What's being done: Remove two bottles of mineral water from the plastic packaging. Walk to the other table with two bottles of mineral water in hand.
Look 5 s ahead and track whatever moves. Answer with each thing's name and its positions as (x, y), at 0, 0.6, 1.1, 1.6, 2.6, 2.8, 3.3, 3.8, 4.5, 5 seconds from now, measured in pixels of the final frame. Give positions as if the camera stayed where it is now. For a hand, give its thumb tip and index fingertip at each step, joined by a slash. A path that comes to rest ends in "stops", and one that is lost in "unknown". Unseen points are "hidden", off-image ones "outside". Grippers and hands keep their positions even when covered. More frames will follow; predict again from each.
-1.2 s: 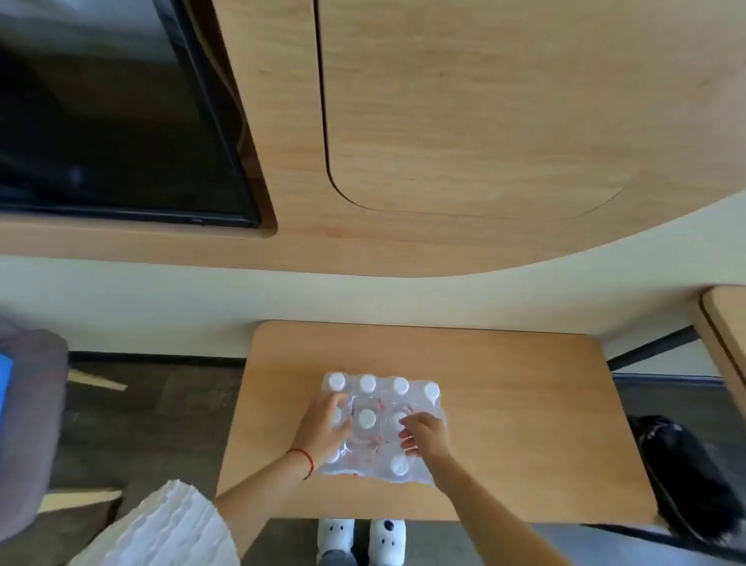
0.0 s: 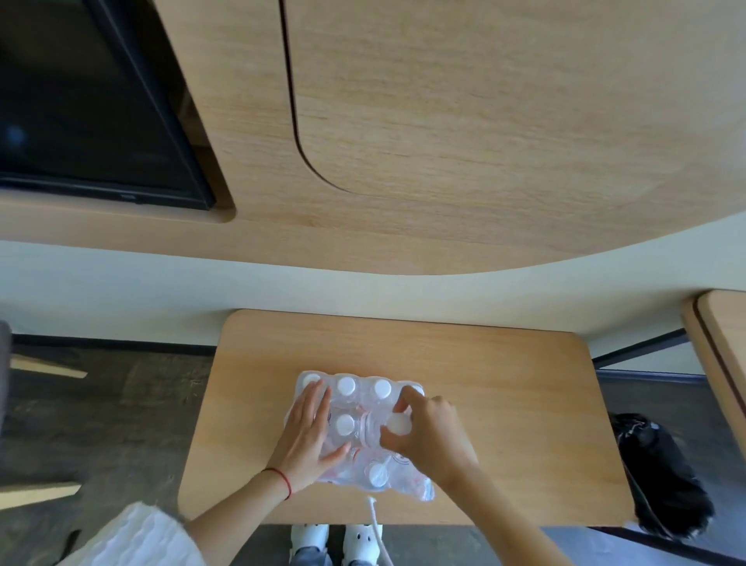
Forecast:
clear water bottle with white cap and red label: (399, 432) (319, 424) (289, 401) (302, 378) outside outside outside outside outside outside
clear water bottle with white cap and red label: (345, 432) (344, 436) (343, 439) (360, 435) outside hidden hidden hidden outside outside
left hand: (353, 435)/(328, 385) (350, 446)/(331, 405) (319, 419)/(301, 383) (330, 403)/(315, 366) outside outside unknown
right hand: (383, 428)/(395, 408) (369, 375)/(365, 382) (343, 443)/(338, 411) (365, 434)/(364, 388) unknown

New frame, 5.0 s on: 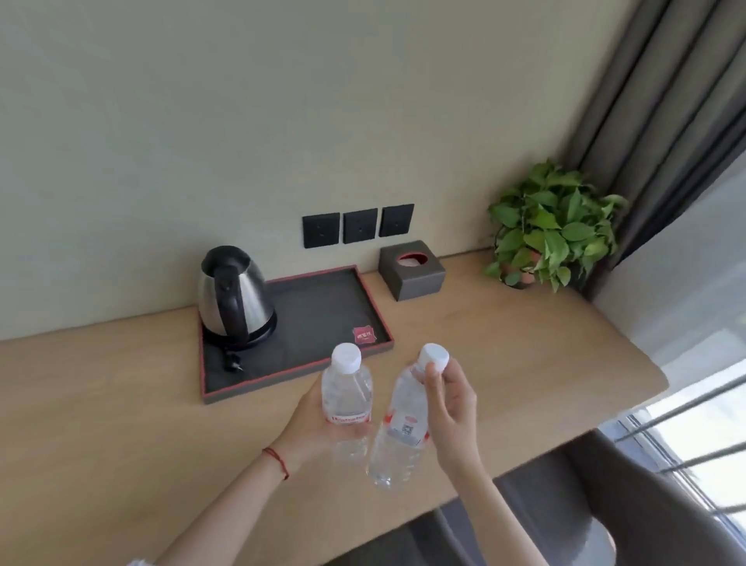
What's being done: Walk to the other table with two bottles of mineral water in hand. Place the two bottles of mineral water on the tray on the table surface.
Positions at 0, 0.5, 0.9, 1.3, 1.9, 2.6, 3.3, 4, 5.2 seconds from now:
clear water bottle with white cap and red label: (347, 405) (334, 384) (333, 377) (337, 377) (340, 376) (341, 364) (316, 288) (308, 258) (309, 252)
clear water bottle with white cap and red label: (407, 419) (389, 361) (390, 363) (386, 369) (352, 272) (333, 250) stops
left hand: (369, 430)/(356, 396) (359, 400)/(334, 371) (361, 395)/(331, 366) (369, 347)/(352, 332) (349, 349)/(344, 352) (347, 350)/(340, 344) (315, 263)/(298, 264) (296, 239)/(304, 239) (310, 236)/(294, 216)
right hand: (429, 363)/(412, 370) (389, 344)/(383, 341) (394, 351)/(387, 340) (377, 349)/(395, 335) (342, 242)/(350, 235) (329, 224)/(327, 224) (327, 220)/(321, 225) (327, 219)/(318, 224) (335, 224)/(320, 218)

